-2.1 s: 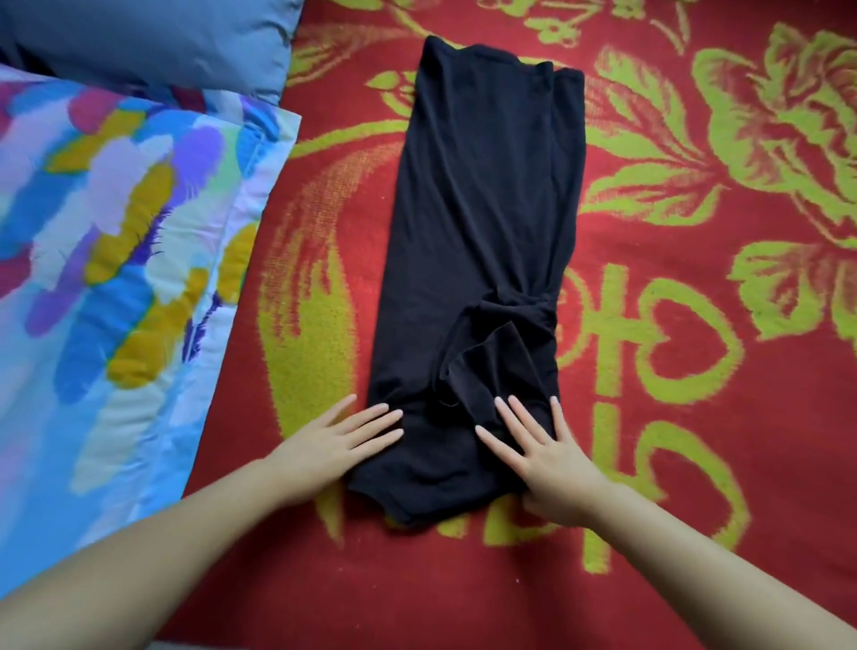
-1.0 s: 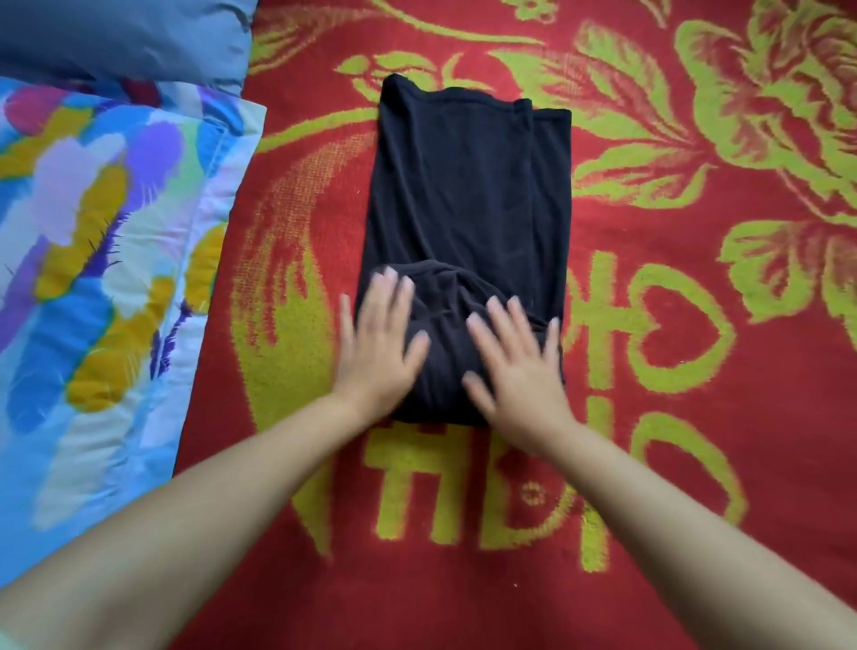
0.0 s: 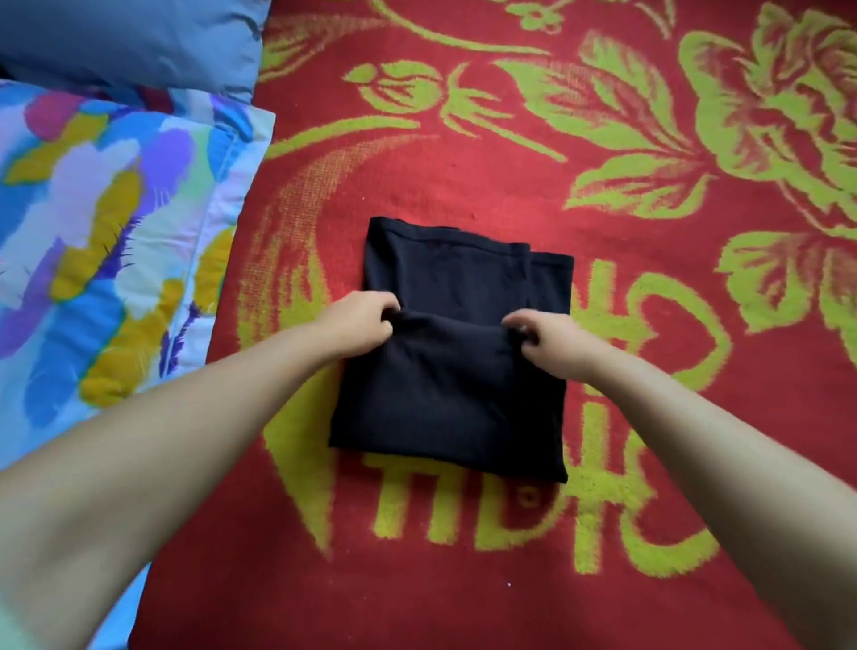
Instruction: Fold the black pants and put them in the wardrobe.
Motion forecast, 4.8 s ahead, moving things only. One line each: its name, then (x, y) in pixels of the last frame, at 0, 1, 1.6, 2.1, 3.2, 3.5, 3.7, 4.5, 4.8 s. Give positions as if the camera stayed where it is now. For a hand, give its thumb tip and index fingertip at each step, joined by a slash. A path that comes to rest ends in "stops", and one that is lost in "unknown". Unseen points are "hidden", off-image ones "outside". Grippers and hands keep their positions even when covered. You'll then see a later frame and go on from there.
black pants: (455, 348) (460, 374) (455, 344) (461, 344) (459, 329) (377, 358) (157, 599) hidden hidden
left hand: (381, 323)/(394, 322) (349, 455)/(402, 416) (410, 290)/(399, 251) (376, 320)/(360, 282) (387, 352)/(434, 305) (265, 401)/(326, 313) outside/(41, 568) unknown
right hand: (528, 343)/(506, 319) (551, 476)/(470, 438) (498, 306)/(505, 272) (551, 341)/(572, 308) (526, 369)/(492, 305) (493, 380)/(417, 301) (351, 526)/(167, 485) unknown

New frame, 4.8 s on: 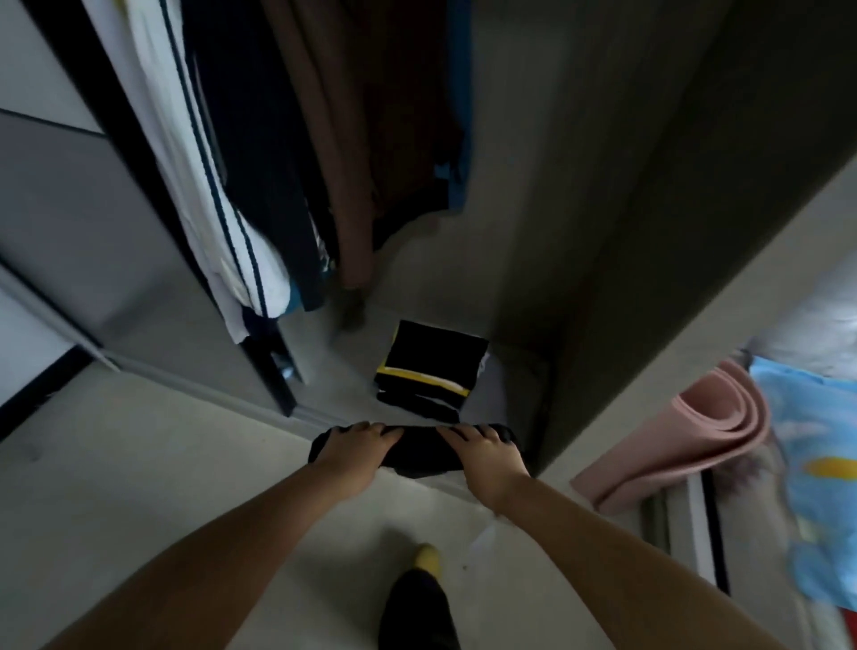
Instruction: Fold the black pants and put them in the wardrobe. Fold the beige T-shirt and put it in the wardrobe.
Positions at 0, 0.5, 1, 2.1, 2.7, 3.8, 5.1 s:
black pants: (419, 450) (428, 318) (435, 340) (427, 326) (427, 326) hidden hidden
left hand: (370, 454)/(400, 421) (401, 322)/(422, 299) (410, 361)/(431, 340) (436, 293)/(432, 300) (458, 251)/(444, 265) outside outside
right hand: (477, 461)/(442, 417) (462, 331)/(445, 301) (440, 369)/(442, 342) (456, 307)/(459, 303) (478, 274)/(479, 280) outside outside

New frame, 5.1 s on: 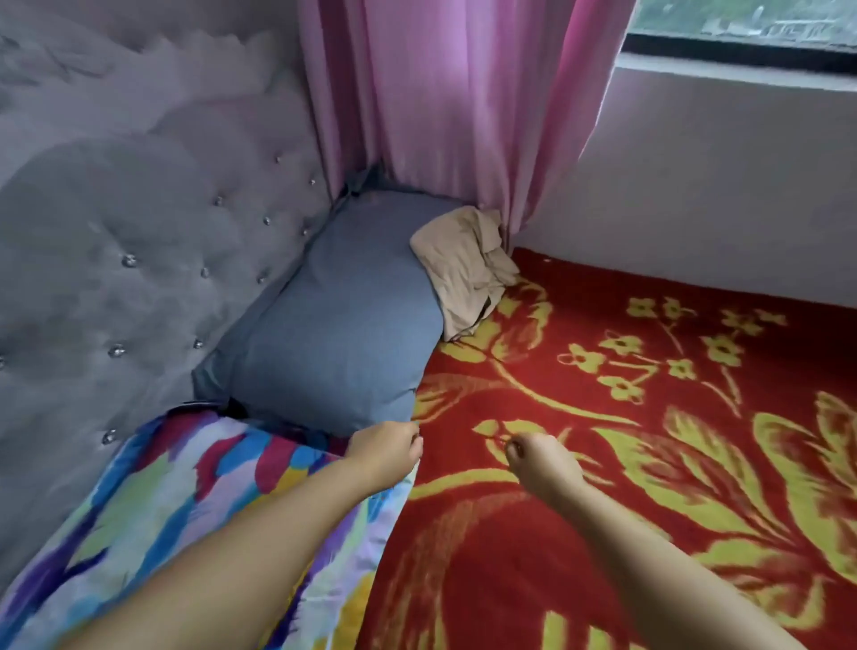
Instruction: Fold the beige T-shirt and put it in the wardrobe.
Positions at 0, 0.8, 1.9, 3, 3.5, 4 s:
beige printed T-shirt with dark trim: (465, 265) (468, 286) (431, 488) hidden hidden hidden
left hand: (418, 431)/(409, 441) (455, 321)/(457, 315) (397, 442)/(409, 449) unknown
right hand: (514, 441)/(519, 463) (490, 404)/(490, 395) (454, 468)/(462, 472) unknown

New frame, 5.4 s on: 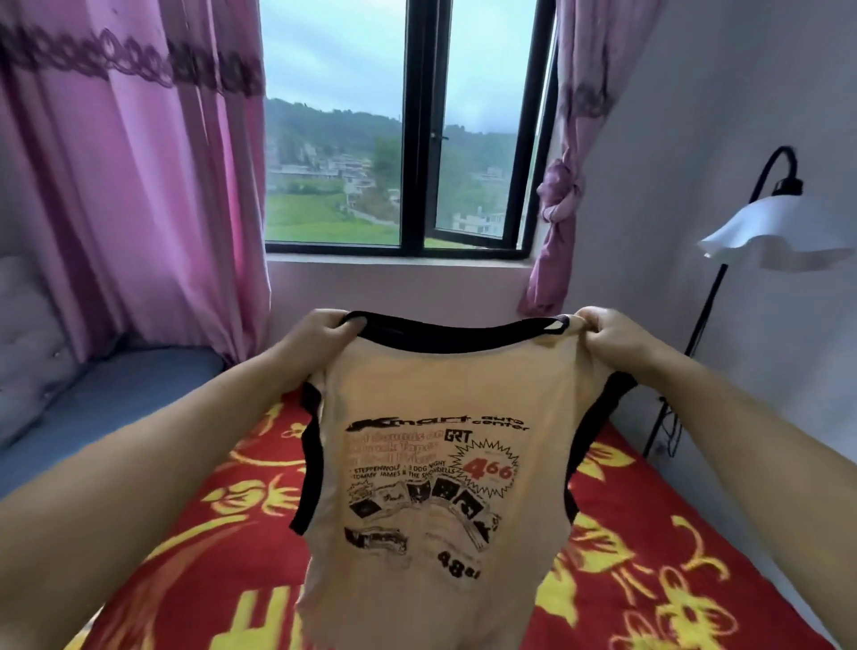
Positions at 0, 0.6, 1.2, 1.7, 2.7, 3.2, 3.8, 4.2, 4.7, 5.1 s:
beige printed T-shirt with dark trim: (439, 482) (398, 465) (452, 443) (409, 455) (401, 461) (389, 476) (368, 358) (380, 567) outside outside
left hand: (364, 321)/(368, 338) (413, 269)/(413, 263) (337, 355)/(336, 362) (307, 296)/(319, 303) (415, 325)/(424, 242) (395, 361)/(383, 357) (355, 289)/(353, 287) outside outside outside
right hand: (578, 334)/(565, 340) (433, 304)/(423, 319) (513, 246)/(503, 253) (560, 282)/(544, 299) (416, 310)/(400, 308) (451, 343)/(470, 356) (440, 272)/(422, 273) outside outside (436, 640)/(440, 649)

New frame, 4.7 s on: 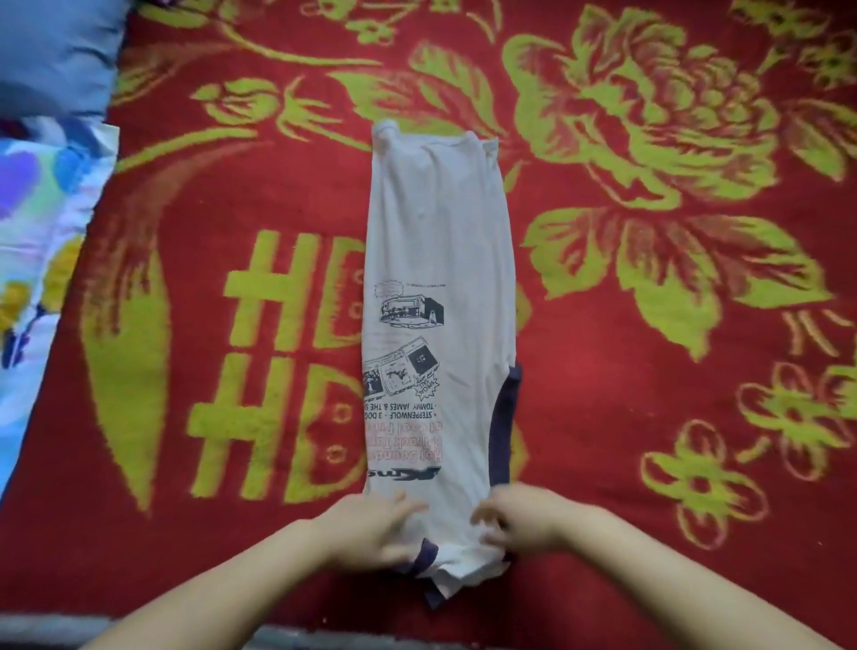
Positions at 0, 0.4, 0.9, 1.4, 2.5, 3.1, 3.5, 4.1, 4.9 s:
beige printed T-shirt with dark trim: (439, 355) (439, 339) (441, 337) (442, 347) (439, 295) (433, 340) (437, 338) (436, 340) (427, 329)
left hand: (409, 544)/(420, 501) (376, 363)/(372, 366) (382, 512)/(382, 503) (336, 594)/(371, 538) (372, 407)/(407, 374) (371, 347)/(380, 346) (401, 382)/(391, 343) (356, 431)/(401, 386) (402, 287)/(394, 252)
right hand: (479, 527)/(469, 516) (505, 342)/(509, 352) (494, 587)/(445, 523) (489, 541)/(454, 523) (491, 405)/(444, 377) (478, 334)/(469, 319) (465, 378)/(466, 340) (496, 416)/(457, 385) (435, 286)/(439, 251)

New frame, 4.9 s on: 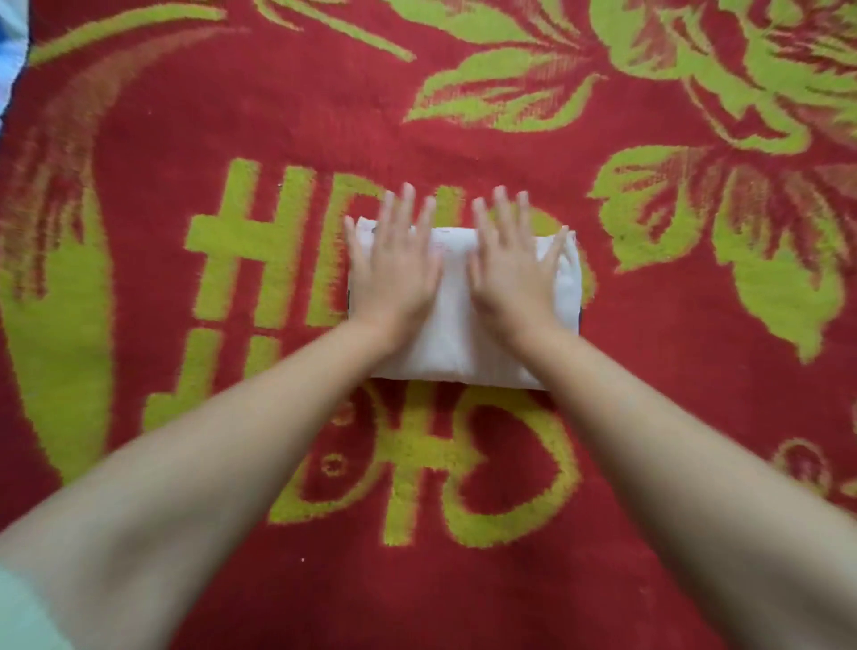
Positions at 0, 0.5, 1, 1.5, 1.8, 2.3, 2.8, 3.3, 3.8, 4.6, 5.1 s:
beige printed T-shirt with dark trim: (459, 306) (461, 302) (461, 302) (460, 300) (431, 357) outside hidden hidden hidden outside outside
left hand: (429, 246)/(419, 196) (396, 300)/(362, 250) (373, 406)/(356, 336) (383, 350)/(430, 292) (326, 418)/(375, 320) outside unknown
right hand: (474, 247)/(482, 197) (513, 299)/(535, 251) (524, 422)/(535, 350) (523, 345)/(488, 296) (533, 391)/(467, 323) outside unknown

